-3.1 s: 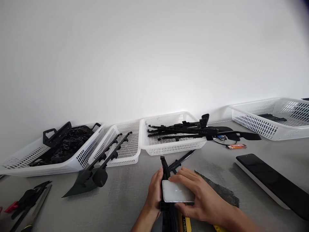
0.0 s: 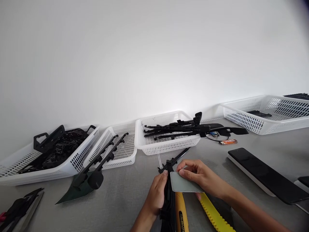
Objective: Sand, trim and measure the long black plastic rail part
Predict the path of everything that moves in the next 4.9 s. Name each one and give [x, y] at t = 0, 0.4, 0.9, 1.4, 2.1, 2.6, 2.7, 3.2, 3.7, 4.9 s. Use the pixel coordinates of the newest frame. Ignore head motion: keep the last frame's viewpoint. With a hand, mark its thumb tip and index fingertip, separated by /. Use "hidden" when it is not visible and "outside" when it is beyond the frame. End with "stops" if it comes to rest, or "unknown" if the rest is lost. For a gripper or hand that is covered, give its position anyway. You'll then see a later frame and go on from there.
long black plastic rail: [168, 206] [169, 205] [169, 201] [169, 201] [172, 208] [174, 211] [175, 211] [171, 200] [171, 199] [166, 192]
white and grey sanding block: [186, 182] [185, 183] [182, 180] [182, 182] [183, 195] [178, 202] [178, 199] [179, 193] [181, 188] [177, 172]
left hand: [168, 168]/[175, 180] [166, 168]/[171, 179] [161, 167]/[169, 180] [163, 167]/[168, 183] [165, 166]/[168, 181] unknown
right hand: [178, 171]/[178, 174] [176, 172]/[176, 175] [175, 172]/[175, 177] [174, 174]/[174, 178] [173, 185]/[176, 188] [169, 191]/[171, 196] [170, 189]/[171, 195] [171, 183]/[171, 176] [173, 179]/[179, 179] [179, 181]/[171, 181]

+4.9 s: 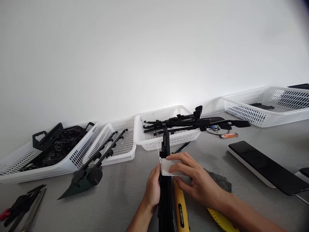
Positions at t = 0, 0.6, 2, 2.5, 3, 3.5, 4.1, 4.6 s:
long black plastic rail: [166, 187] [165, 186] hidden hidden [164, 180] [163, 179] [164, 175] [164, 173]
white and grey sanding block: [176, 167] [176, 168] [176, 179] [172, 182] [176, 174] [177, 181] [177, 174] [174, 176]
right hand: [178, 176]/[170, 176] [181, 177]/[171, 176] [185, 191]/[172, 189] [182, 194]/[165, 188] [184, 184]/[167, 179] [185, 194]/[168, 187] [183, 185]/[167, 177] [183, 190]/[164, 182]

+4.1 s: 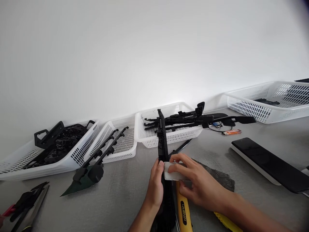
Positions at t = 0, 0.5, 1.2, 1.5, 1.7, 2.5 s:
long black plastic rail: [165, 173] [164, 170] [165, 167] [165, 168] [165, 168] [163, 166]
white and grey sanding block: [178, 171] [175, 173] [175, 177] [177, 167] [178, 171] [176, 174]
right hand: [184, 182]/[168, 175] [185, 187]/[165, 180] [184, 189]/[166, 182] [185, 179]/[168, 172] [187, 180]/[171, 175] [185, 185]/[168, 179]

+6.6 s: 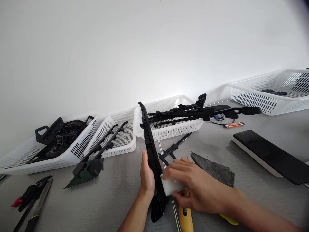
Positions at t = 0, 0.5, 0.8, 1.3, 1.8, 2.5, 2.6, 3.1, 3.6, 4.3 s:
white and grey sanding block: [175, 183] [175, 184] [175, 193] [173, 202] [173, 198] [172, 205] [172, 196] [169, 211] [174, 178] [173, 198]
right hand: [181, 194]/[165, 186] [179, 198]/[164, 189] [180, 205]/[163, 197] [180, 211]/[160, 203] [181, 205]/[159, 198] [179, 215]/[155, 202] [176, 212]/[155, 198] [172, 221]/[153, 207] [176, 187]/[159, 174] [163, 190]/[169, 195]

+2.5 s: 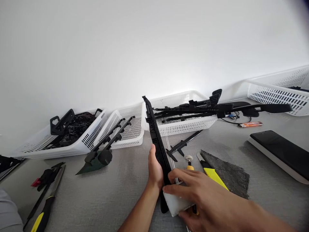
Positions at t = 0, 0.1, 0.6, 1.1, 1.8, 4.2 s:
white and grey sanding block: [180, 199] [180, 190] [176, 205] [182, 173] [182, 192] [186, 179]
right hand: [187, 210]/[163, 194] [183, 206]/[162, 191] [180, 214]/[160, 199] [185, 182]/[167, 168] [172, 184]/[177, 189] [177, 166]/[180, 174]

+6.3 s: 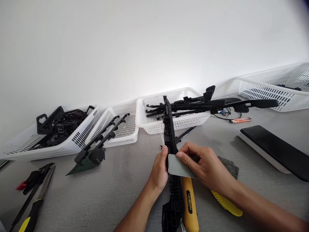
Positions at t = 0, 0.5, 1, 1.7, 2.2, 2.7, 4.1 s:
long black plastic rail: [172, 158] [172, 159] [172, 159] [178, 164] [172, 166] [172, 165] [174, 171]
white and grey sanding block: [182, 166] [184, 163] [183, 162] [191, 151] [184, 164] [185, 164] [186, 162]
left hand: [167, 143]/[170, 161] [167, 145]/[172, 159] [169, 145]/[172, 162] [172, 146]/[181, 169] [172, 147]/[175, 163] [173, 148]/[172, 164] [173, 146]/[181, 162]
right hand: [175, 155]/[180, 164] [177, 149]/[184, 158] [179, 146]/[186, 155] [181, 142]/[197, 156] [175, 151]/[190, 164] [174, 155]/[190, 168] [175, 152]/[193, 164]

